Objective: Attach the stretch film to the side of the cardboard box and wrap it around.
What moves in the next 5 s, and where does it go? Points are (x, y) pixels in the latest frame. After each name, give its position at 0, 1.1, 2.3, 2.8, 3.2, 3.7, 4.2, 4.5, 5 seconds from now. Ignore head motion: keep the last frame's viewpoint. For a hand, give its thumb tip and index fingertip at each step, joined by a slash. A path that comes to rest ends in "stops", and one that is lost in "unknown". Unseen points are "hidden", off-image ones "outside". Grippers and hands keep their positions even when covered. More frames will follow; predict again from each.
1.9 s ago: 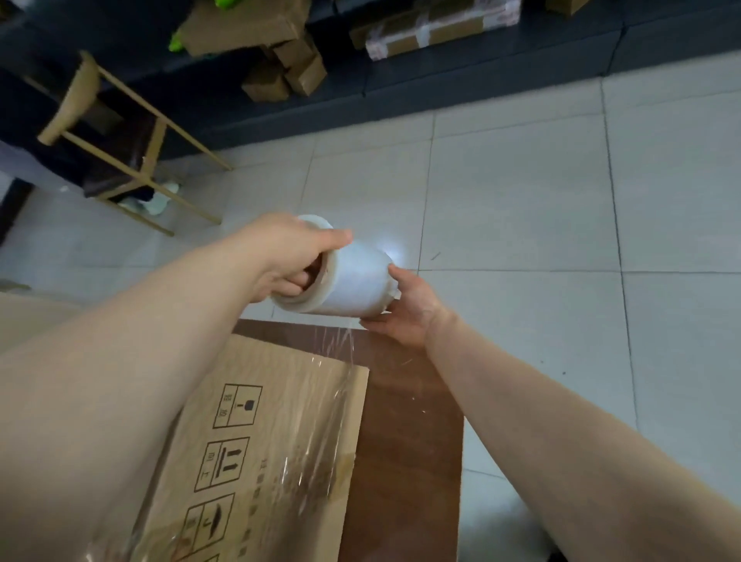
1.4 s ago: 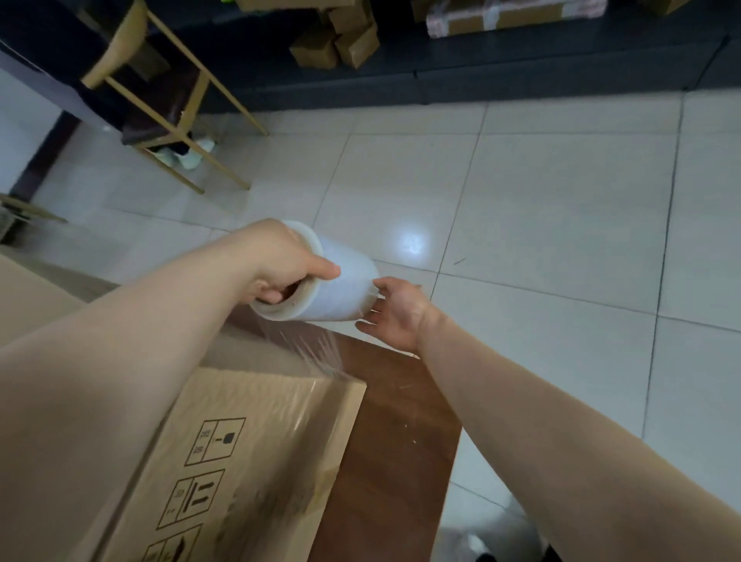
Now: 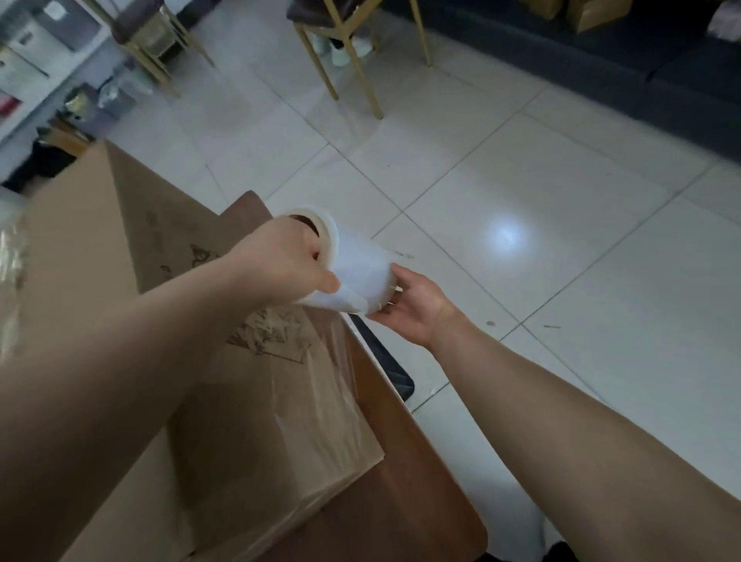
roll of clear stretch film: (340, 265) (289, 231) (264, 211) (252, 196) (239, 187) (224, 182) (194, 185) (171, 194) (139, 191)
left hand: (342, 277)/(310, 277) (295, 176)/(268, 214) (266, 187)/(224, 166) (242, 134)/(217, 179) (242, 155)/(230, 164) (220, 135)/(205, 153) (197, 162)/(183, 172) (154, 142)/(144, 175) (137, 171)/(123, 171)
right hand: (384, 268)/(369, 274) (325, 218)/(312, 238) (292, 196)/(286, 226) (278, 189)/(274, 214) (261, 186)/(263, 209) (246, 182)/(250, 204) (213, 180)/(219, 209) (195, 190)/(199, 209) (165, 195)/(170, 217)

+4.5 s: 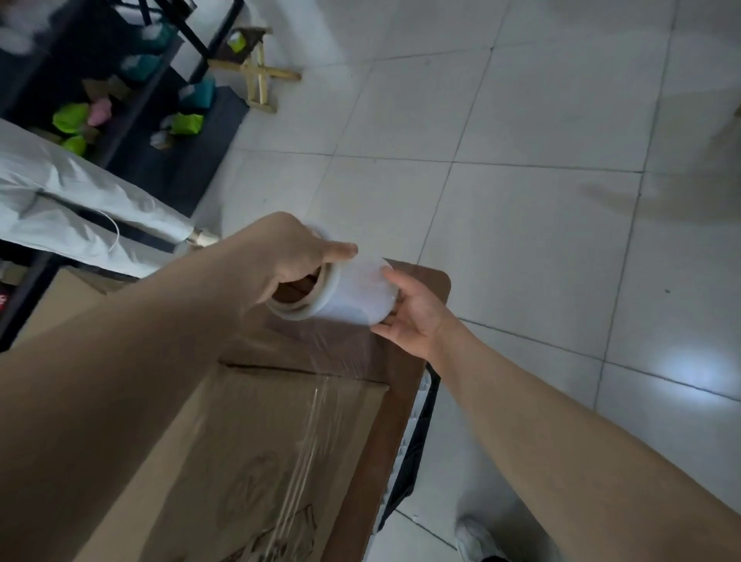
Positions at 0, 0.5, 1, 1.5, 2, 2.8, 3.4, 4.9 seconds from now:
roll of clear stretch film: (337, 284) (315, 241) (278, 243) (246, 232) (219, 234) (226, 268) (228, 266) (231, 255)
left hand: (362, 243)/(320, 263) (311, 263)/(293, 260) (294, 202)/(264, 222) (264, 228)/(238, 237) (223, 204)/(202, 220) (188, 245)/(177, 258) (228, 305)/(227, 329) (157, 226)/(170, 239)
right hand: (377, 273)/(367, 279) (350, 233)/(338, 251) (319, 239)/(306, 253) (281, 226)/(274, 259) (261, 239)/(250, 258) (260, 242)/(248, 272) (270, 243)/(256, 270) (273, 231)/(261, 260)

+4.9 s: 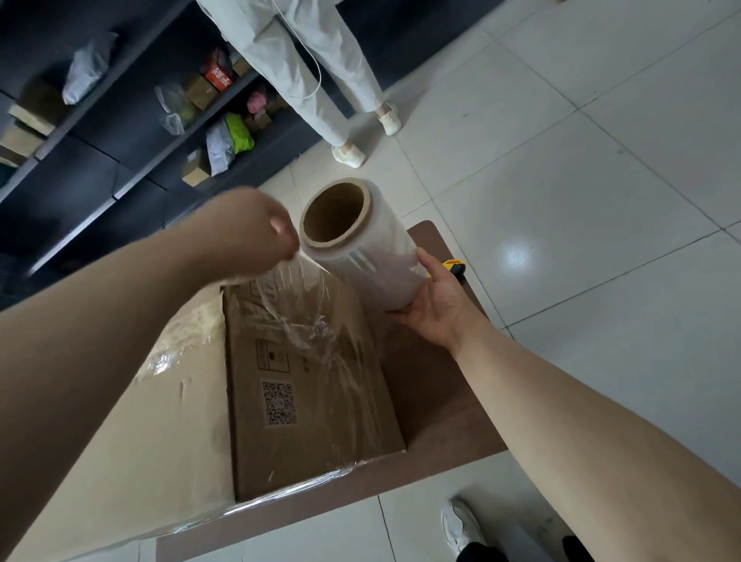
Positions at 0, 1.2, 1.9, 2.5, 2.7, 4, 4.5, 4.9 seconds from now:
roll of clear stretch film: (362, 245) (346, 218) (304, 185) (267, 204) (256, 207) (197, 224) (178, 243) (160, 270)
left hand: (298, 233)/(304, 246) (362, 186)/(337, 202) (302, 196)/(289, 192) (265, 167)/(247, 192) (261, 180)/(233, 202) (176, 180)/(171, 205) (157, 204)/(155, 218) (157, 251)/(145, 258)
right hand: (413, 251)/(386, 262) (393, 210)/(373, 219) (347, 187)/(334, 203) (309, 211)/(304, 215) (293, 204)/(284, 220) (238, 226)/(237, 238) (225, 241)/(218, 246) (193, 263)/(193, 280)

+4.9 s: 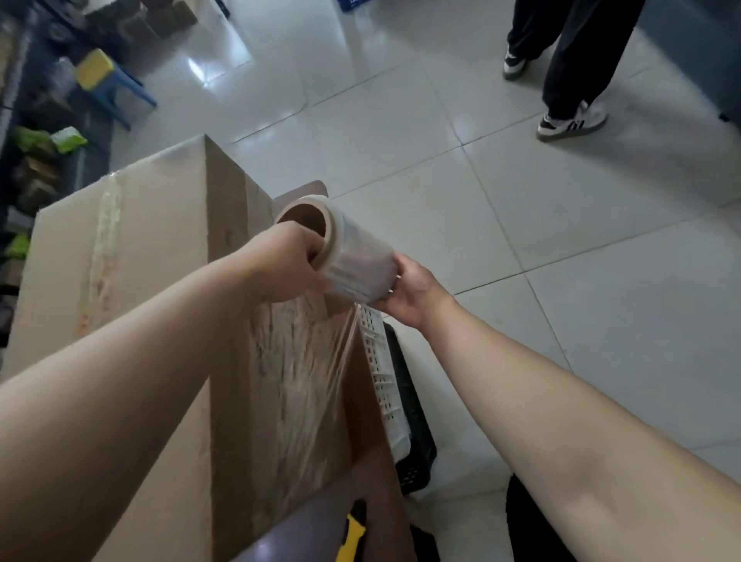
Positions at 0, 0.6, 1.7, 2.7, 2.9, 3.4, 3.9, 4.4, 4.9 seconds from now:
roll of clear stretch film: (340, 249) (322, 208) (304, 194) (288, 160) (278, 161) (252, 159) (228, 165) (207, 183) (179, 182)
left hand: (325, 284)/(307, 278) (320, 212)/(307, 212) (318, 152)/(295, 165) (286, 145)/(276, 151) (277, 115)/(262, 139) (255, 134)/(233, 145) (229, 154)/(219, 159) (186, 147)/(188, 170) (178, 169)/(166, 179)
right hand: (388, 253)/(369, 254) (369, 230)/(350, 233) (343, 195)/(325, 215) (323, 169)/(307, 178) (318, 174)/(298, 178) (292, 169)/(278, 186) (272, 185)/(264, 184) (239, 178)/(229, 196) (216, 185)/(213, 184)

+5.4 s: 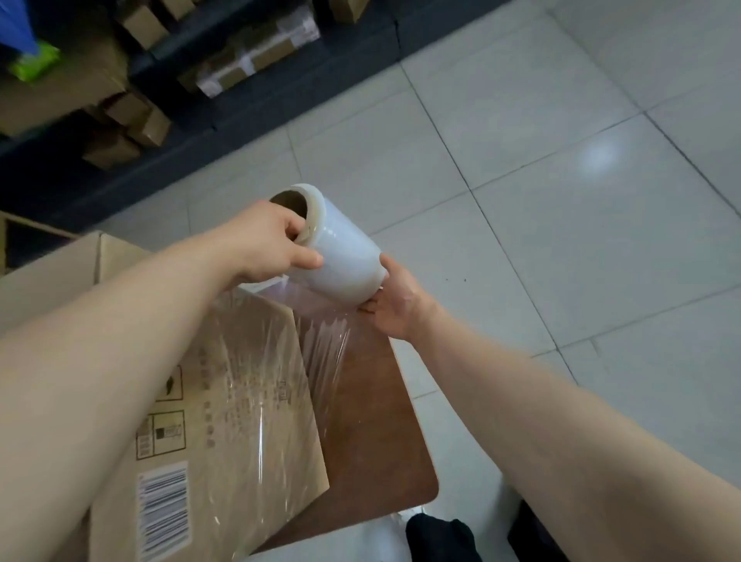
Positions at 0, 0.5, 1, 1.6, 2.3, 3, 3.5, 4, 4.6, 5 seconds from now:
roll of clear stretch film: (331, 245) (283, 231) (244, 214) (198, 235) (147, 240) (98, 258) (75, 281) (32, 308) (11, 338) outside
left hand: (327, 260)/(300, 261) (294, 202)/(269, 216) (230, 212)/(212, 210) (188, 189)/(170, 203) (134, 196)/(122, 212) (79, 247)/(67, 246) (42, 251)/(26, 266) outside outside outside
right hand: (378, 255)/(354, 270) (332, 240)/(311, 250) (293, 222)/(282, 233) (248, 231)/(240, 243) (189, 229)/(180, 249) (149, 251)/(148, 271) (132, 269)/(125, 291) (90, 294)/(86, 312) (60, 322)/(65, 344) (34, 348)/(36, 369)

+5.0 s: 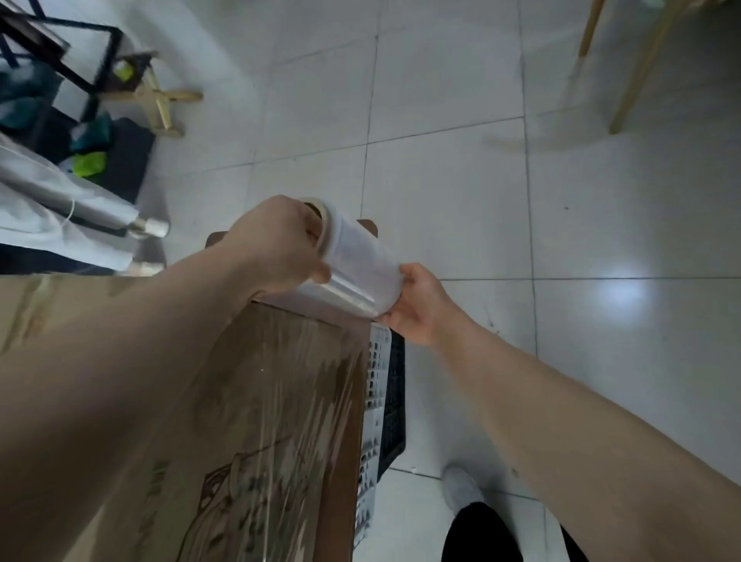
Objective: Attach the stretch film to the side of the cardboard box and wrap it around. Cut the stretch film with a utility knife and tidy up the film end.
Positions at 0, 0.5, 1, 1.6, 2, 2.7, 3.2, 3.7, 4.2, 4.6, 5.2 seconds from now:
roll of clear stretch film: (346, 260) (309, 229) (274, 222) (230, 212) (198, 211) (162, 237) (119, 260) (111, 286) (105, 269) (102, 269) (99, 263)
yellow and black utility knife: (223, 249) (223, 249) (223, 249) (223, 249) (223, 249) (223, 249) (223, 249) (223, 249) (223, 249) (220, 259) (158, 197)
left hand: (331, 272)/(322, 246) (291, 233)/(273, 201) (274, 182)/(239, 195) (225, 173)/(204, 200) (198, 193)/(177, 204) (141, 226)/(126, 233) (101, 244)/(91, 249) (100, 277)/(70, 279) (95, 277)/(75, 291) (96, 278)/(67, 293) (89, 273)/(57, 284)
right hand: (394, 272)/(367, 273) (351, 226)/(336, 240) (327, 222)/(310, 231) (274, 210)/(261, 227) (245, 213)/(235, 232) (205, 232)/(205, 252) (178, 256)/(182, 278) (162, 278)/(167, 297) (192, 270)/(198, 277) (240, 266)/(230, 268) (179, 217)/(174, 233)

